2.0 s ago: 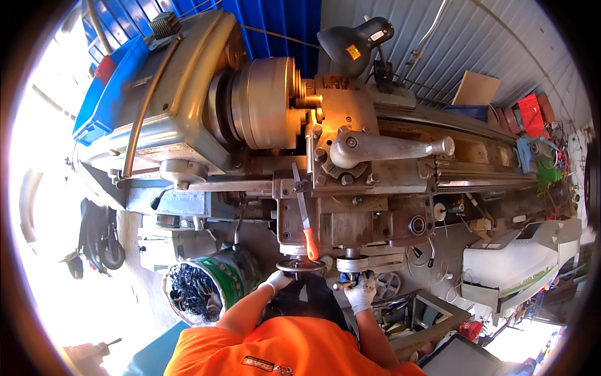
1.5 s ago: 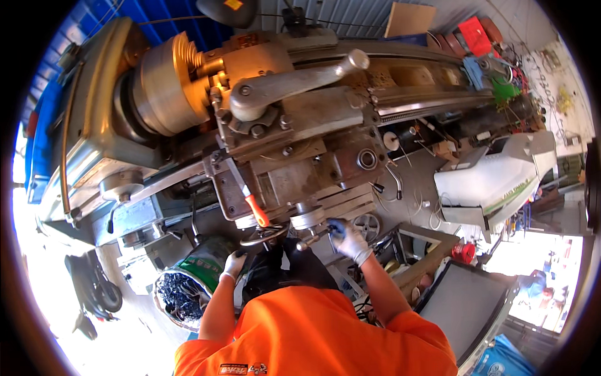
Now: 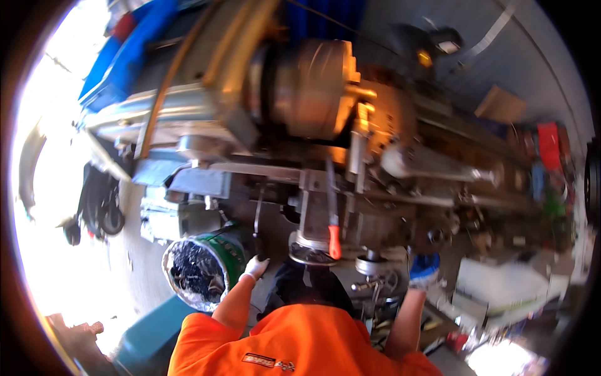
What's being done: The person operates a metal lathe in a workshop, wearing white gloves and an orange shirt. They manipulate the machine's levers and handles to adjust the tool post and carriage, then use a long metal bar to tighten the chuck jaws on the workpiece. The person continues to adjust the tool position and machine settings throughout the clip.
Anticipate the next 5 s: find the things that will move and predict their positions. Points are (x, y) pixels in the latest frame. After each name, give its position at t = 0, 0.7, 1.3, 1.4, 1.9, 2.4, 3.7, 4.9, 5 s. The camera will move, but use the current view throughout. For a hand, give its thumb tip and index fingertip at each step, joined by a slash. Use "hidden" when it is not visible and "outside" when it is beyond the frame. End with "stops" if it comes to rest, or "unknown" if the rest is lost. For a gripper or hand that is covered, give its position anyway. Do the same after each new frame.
long metal bar with chuck key: (169, 75) (169, 75) (192, 55) (199, 53) (220, 27) (477, 73) (420, 61) (386, 109) (391, 109)
left hand: (268, 259)/(262, 256) (254, 246)/(249, 243) (255, 263)/(255, 263) (254, 270)/(254, 270) (249, 262)/(246, 259) (250, 160)/(255, 139) outside (348, 16)/(353, 17) (341, 26)/(351, 15)
right hand: (437, 255)/(433, 245) (450, 278)/(453, 268) (164, 99)/(160, 113) (163, 100)/(165, 116) (198, 112)/(205, 119) (454, 287)/(445, 271) (495, 148)/(498, 129) (421, 227)/(394, 232) (444, 219)/(404, 221)

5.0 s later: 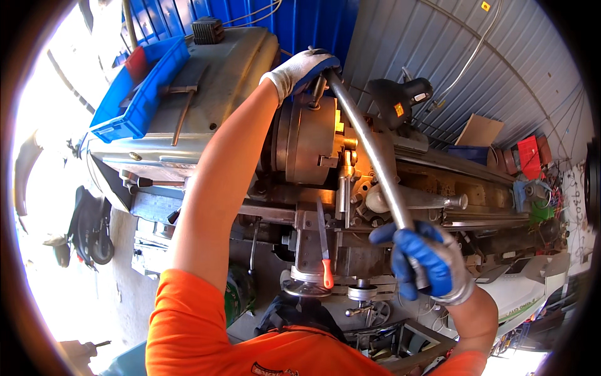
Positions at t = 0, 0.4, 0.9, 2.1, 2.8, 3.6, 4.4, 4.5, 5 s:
long metal bar with chuck key: (371, 155) (344, 167) (304, 169) (392, 93) (388, 86) (388, 105) (390, 112) (392, 112) (393, 117)
left hand: (330, 83)/(338, 73) (330, 68)/(334, 72) (335, 87)/(342, 82) (324, 59)/(322, 60) (321, 83)/(308, 62) (333, 73)/(317, 82) (340, 73)/(325, 72) (340, 72)/(327, 72) (340, 71)/(330, 67)
right hand: (409, 233)/(382, 240) (360, 245)/(333, 244) (247, 248)/(232, 235) (452, 133)/(455, 117) (446, 116)/(448, 100) (445, 139)/(459, 133) (449, 161)/(464, 158) (446, 158)/(465, 155) (447, 169)/(466, 166)

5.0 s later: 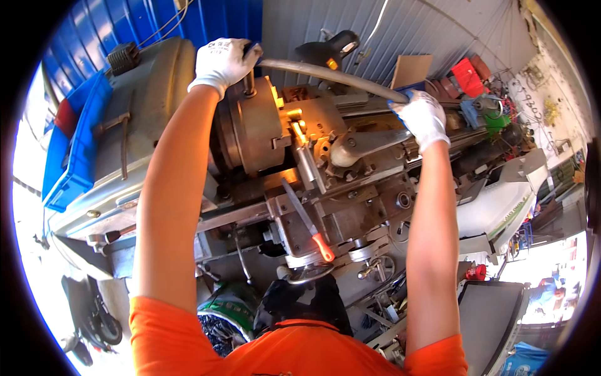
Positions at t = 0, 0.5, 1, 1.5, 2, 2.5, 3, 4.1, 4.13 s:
long metal bar with chuck key: (324, 73) (319, 70) (176, 128) (136, 139) stops
left hand: (260, 48)/(248, 50) (250, 73)/(240, 53) (150, 64)/(168, 42) (86, 102)/(79, 70) (248, 289)/(251, 286) (278, 306)/(275, 305) (285, 302)/(282, 302) (254, 282)/(253, 282) (254, 284)/(253, 284)
right hand: (393, 104)/(410, 96) (395, 96)/(408, 89) (199, 198)/(202, 158) (177, 227)/(184, 172) (421, 238)/(411, 235) (394, 238)/(380, 238) (400, 224)/(393, 218) (381, 269)/(376, 271) (381, 269)/(376, 271)

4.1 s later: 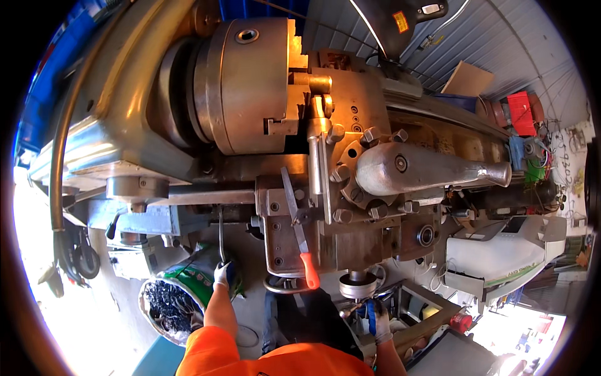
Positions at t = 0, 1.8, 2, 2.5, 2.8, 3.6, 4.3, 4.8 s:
thin control lever with black knob: (222, 237) (209, 239) (207, 243) stops
left hand: (229, 264)/(228, 263) (220, 258)/(221, 260) (263, 286)/(263, 279) (282, 272)/(284, 270) (281, 278)/(281, 271) (279, 284)/(279, 275) (282, 281)/(283, 274) (276, 281)/(281, 275)
right hand: (369, 299)/(364, 298) (361, 293)/(356, 290) (361, 292)/(355, 291) (365, 297)/(359, 293) (358, 301)/(358, 300) (360, 300)/(358, 296) (332, 316)/(330, 318) (349, 314)/(346, 316)

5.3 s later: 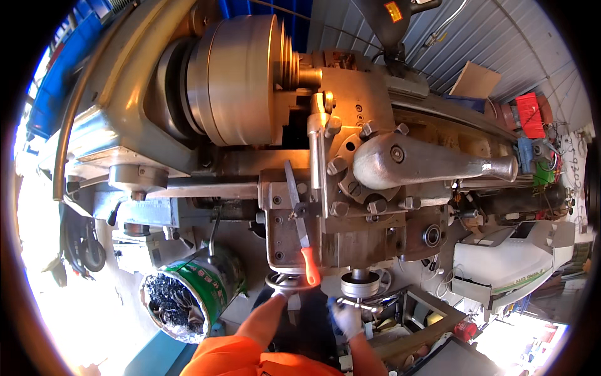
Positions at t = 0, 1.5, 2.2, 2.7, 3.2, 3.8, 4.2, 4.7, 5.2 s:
large carriage handwheel: (292, 281) (304, 272) (307, 272) (308, 285) stops
cross-slide crank with dial: (360, 305) (371, 304) (369, 297) stops
silver tool post clamp handle: (430, 164) (430, 164) (430, 164) (430, 164) (430, 164) (393, 118) (314, 171) (411, 214) (433, 174)
square tool post with cutting tools: (362, 175) (362, 175) (362, 175) (362, 175) (371, 179) (378, 171) (365, 195) (386, 192) (385, 191)
left hand: (298, 280)/(300, 277) (300, 279)/(297, 271) (301, 289)/(292, 281) (315, 299)/(311, 287) (397, 221)/(398, 191) (394, 199)/(375, 142) (422, 237)/(403, 207) (387, 268)/(387, 237) (388, 225)/(367, 174)
right hand: (335, 307)/(342, 311) (348, 316)/(351, 316) (369, 302)/(368, 300) (446, 274)/(446, 265) (531, 187)/(530, 160) (374, 87)/(391, 90) (298, 213)/(297, 175) (422, 295)/(431, 285) (476, 171)/(476, 166)

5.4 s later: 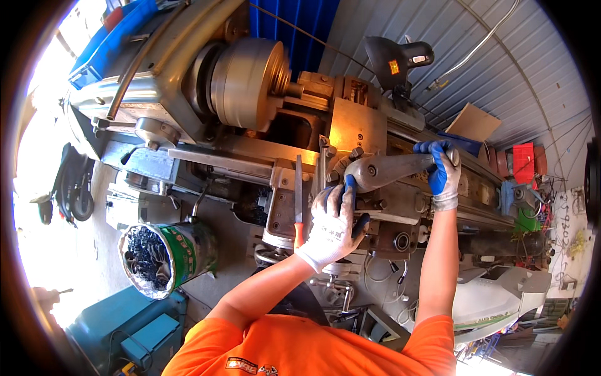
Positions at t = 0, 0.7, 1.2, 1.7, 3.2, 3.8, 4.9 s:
silver tool post clamp handle: (399, 166) (338, 132) (400, 178) (401, 177) (411, 175) stops
left hand: (360, 220)/(346, 182) (348, 206)/(331, 175) (350, 199)/(343, 174) (300, 211)/(294, 190) (301, 270)/(301, 274) (280, 274)/(283, 277) (282, 279)/(286, 279)
right hand: (435, 147)/(434, 145) (307, 81)/(322, 81) (454, 170)/(446, 177) (469, 201)/(458, 187) (347, 295)/(363, 285) (340, 293)/(344, 293) (310, 294)/(321, 295)

